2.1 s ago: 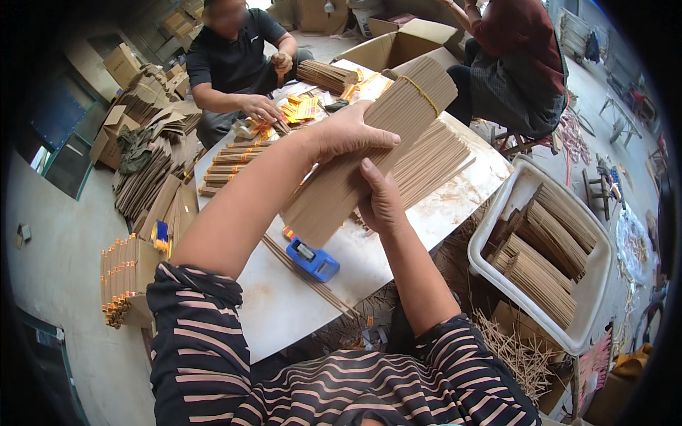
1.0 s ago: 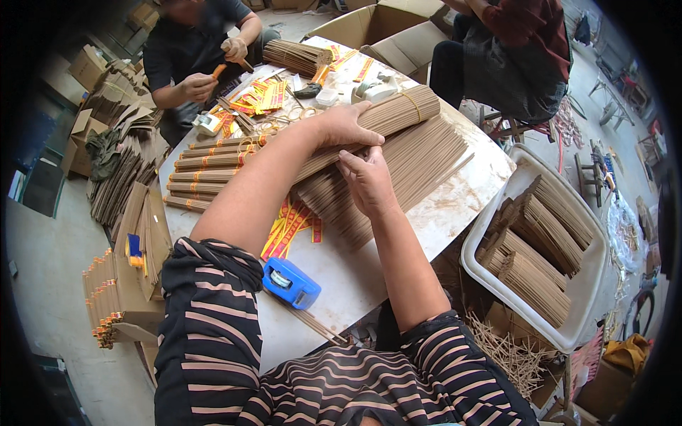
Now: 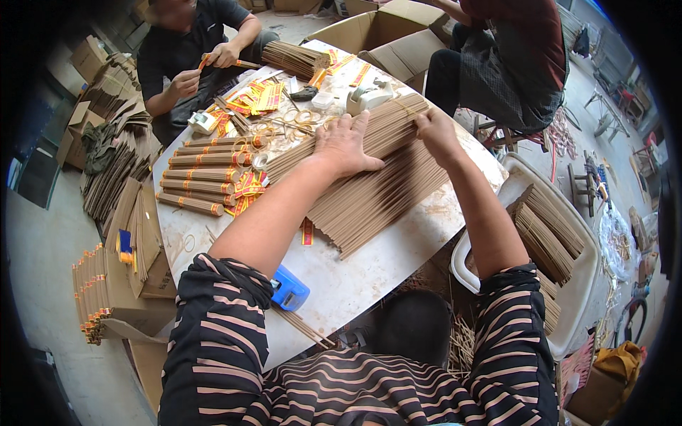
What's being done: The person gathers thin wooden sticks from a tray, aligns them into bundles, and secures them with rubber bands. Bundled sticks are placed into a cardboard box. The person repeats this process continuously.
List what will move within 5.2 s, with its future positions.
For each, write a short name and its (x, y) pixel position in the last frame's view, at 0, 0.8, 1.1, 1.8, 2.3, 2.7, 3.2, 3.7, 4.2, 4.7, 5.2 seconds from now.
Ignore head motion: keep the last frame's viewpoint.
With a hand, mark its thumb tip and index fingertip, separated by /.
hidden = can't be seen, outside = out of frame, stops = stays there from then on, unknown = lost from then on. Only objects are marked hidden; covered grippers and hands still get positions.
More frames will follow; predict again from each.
large bundle of wooden sticks: (350, 140) (354, 140) (352, 138) (352, 144) (353, 150) (354, 154) (357, 153) (352, 157) stops
yellow rubber band: (409, 112) (461, 95) (477, 92) (464, 222) (456, 239) (439, 238) (438, 220) hidden hidden hidden hidden
left hand: (379, 166)/(361, 112) (378, 165)/(361, 114) (381, 164)/(360, 116) (385, 173)/(371, 119) (392, 185)/(384, 131) (400, 202)/(398, 151) (406, 227)/(412, 175) (345, 254)/(331, 197) (204, 340)/(181, 316) (200, 323)/(178, 298) (196, 321)/(188, 301)
right hand: (417, 117)/(418, 122) (446, 92)/(441, 94) (464, 85)/(455, 90) (459, 219)/(449, 230) (448, 240)/(437, 250) (438, 234)/(427, 244) (434, 217)/(425, 228) (426, 204)/(423, 219) (402, 212)/(403, 225) (409, 203)/(412, 215) (414, 206)/(417, 221)

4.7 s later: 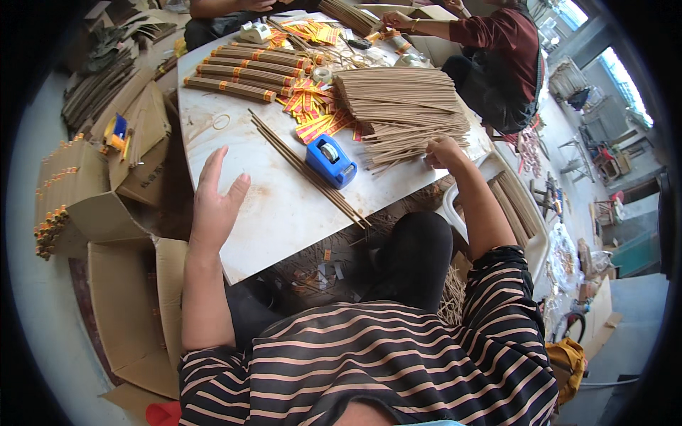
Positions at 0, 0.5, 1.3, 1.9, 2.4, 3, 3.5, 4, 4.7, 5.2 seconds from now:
left hand: (244, 178)/(222, 149) (224, 185)/(215, 167) (233, 179)/(226, 164) (241, 171)/(234, 158) (260, 171)/(252, 151) (345, 241)/(351, 213) (352, 274)/(363, 254) (362, 293)/(369, 285) (350, 286)/(361, 276) (357, 288)/(372, 271)
right hand: (427, 142)/(426, 152) (432, 144)/(431, 156) (429, 151)/(431, 163) (346, 92)/(351, 99) (296, 72)/(297, 63) (277, 276)/(254, 257) (282, 304)/(258, 285) (302, 261)/(304, 257) (283, 293)/(279, 289) (298, 259)/(309, 254)

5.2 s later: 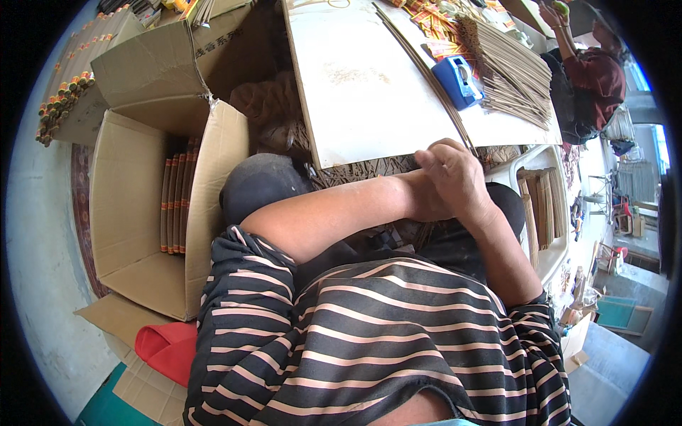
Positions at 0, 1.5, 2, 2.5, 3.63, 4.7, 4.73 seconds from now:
small bundle of wooden sticks: hidden (509, 107) (510, 116) (510, 115) (523, 104) (575, 71) (577, 71)
left hand: (455, 214)/(467, 202) (444, 149)/(455, 138) (443, 148)/(453, 139) unknown
right hand: (421, 161)/(428, 160) (521, 109)/(515, 97) (521, 114)/(516, 106) (521, 116)/(517, 106) (526, 107)/(524, 97) (566, 58)/(567, 58) (568, 58)/(569, 59)

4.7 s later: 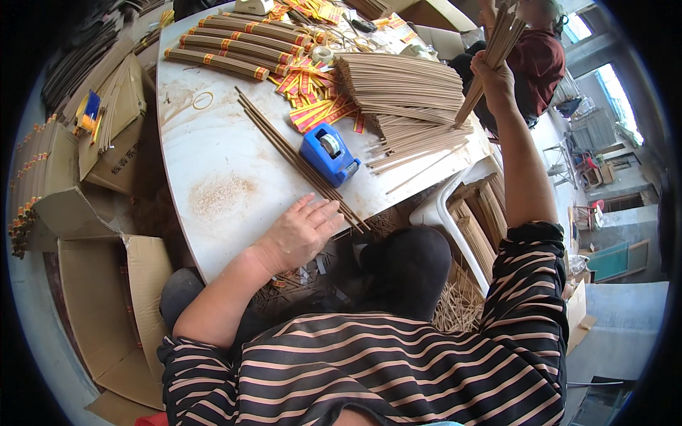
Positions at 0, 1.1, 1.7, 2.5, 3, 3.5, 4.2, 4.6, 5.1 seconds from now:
small bundle of wooden sticks: (487, 69) (507, 56) (247, 91) (192, 143) (150, 208) (183, 237) (209, 180) (224, 149) (176, 209)
left hand: (326, 234)/(337, 217) (270, 192)/(271, 169) (174, 178)/(164, 157) (147, 194)/(157, 147) (113, 168)/(123, 181) (135, 165)/(144, 180) (215, 207)/(198, 221) (242, 180)/(227, 197) (155, 152)/(161, 176)
right hand: (473, 58)/(474, 57) (496, 37)/(498, 36) (216, 102)/(222, 81) (170, 170)/(180, 168) (220, 257)/(231, 239) (226, 284)/(238, 280) (215, 229)/(215, 220) (221, 221)/(220, 214) (229, 271)/(236, 263)

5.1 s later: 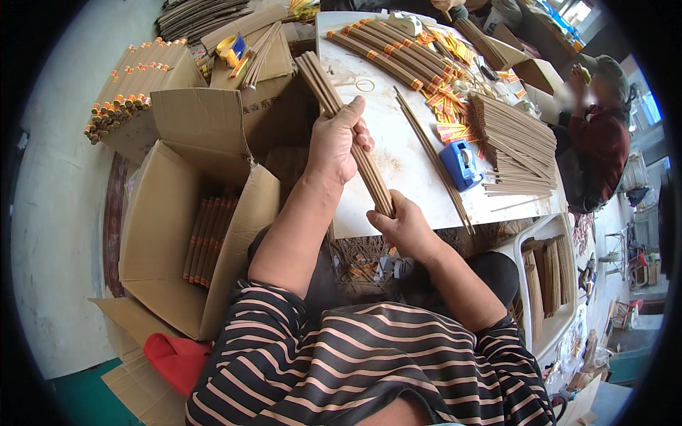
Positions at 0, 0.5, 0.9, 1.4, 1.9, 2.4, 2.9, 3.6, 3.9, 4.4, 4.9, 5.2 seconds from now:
small bundle of wooden sticks: (353, 147) (364, 161) (356, 159) (351, 159) (352, 161) (358, 162) (372, 166) (407, 83) (416, 114) (409, 113) (370, 151) (380, 171)
few loose wooden sticks: (435, 158) (435, 158) (431, 155) (425, 166) (426, 172) (429, 168) (403, 162) hidden hidden hidden hidden hidden
left hand: (361, 96)/(356, 116) (366, 117)/(360, 138) (359, 117)/(354, 134) (357, 119)/(351, 135) (359, 122)/(353, 135) (365, 125)/(357, 136) (379, 129)/(388, 136) (446, 118)/(435, 110) (455, 124)/(441, 104) (448, 105)/(430, 101) (378, 89)/(371, 104) (386, 106)/(380, 124)
right hand: (367, 218)/(375, 215) (388, 213)/(392, 217) (442, 201)/(453, 197) (432, 195)/(442, 195) (432, 193)/(440, 191) (432, 190)/(440, 188) (412, 183)/(415, 190) (385, 172)/(406, 127) (383, 155)/(405, 117) (382, 154)/(395, 128) (387, 221)/(400, 214) (393, 241)/(402, 238)

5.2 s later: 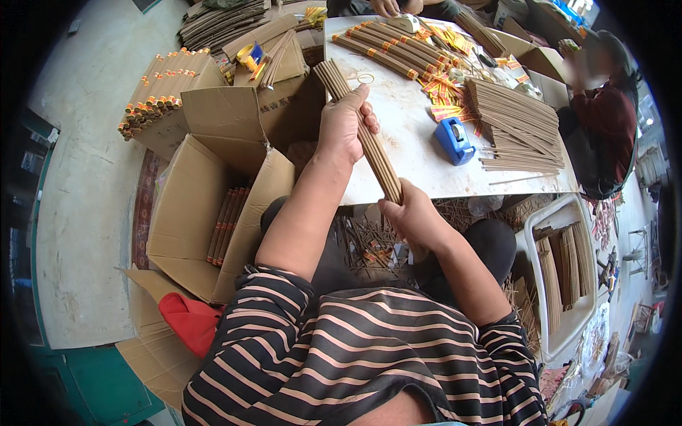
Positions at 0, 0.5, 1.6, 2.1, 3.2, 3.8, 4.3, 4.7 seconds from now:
small bundle of wooden sticks: (364, 138) (369, 146) (366, 150) (380, 155) (379, 160) (379, 156) (378, 151) (383, 154)
single wooden stick: (521, 179) (521, 179) (521, 179) (521, 179) (513, 176) (518, 176) (519, 178) (495, 123)
left hand: (364, 85)/(360, 100) (378, 106)/(370, 122) (378, 129)/(372, 137) (388, 127)/(377, 141) (367, 113)/(363, 126) (374, 111)/(370, 127) (375, 111)/(373, 127) (382, 116)/(386, 126)
right hand: (383, 202)/(393, 201) (377, 215)/(387, 212) (376, 206)/(385, 206) (386, 212)/(398, 214) (505, 185)/(506, 180) (516, 185)/(516, 183) (514, 182)/(514, 180) (501, 134)/(501, 131)

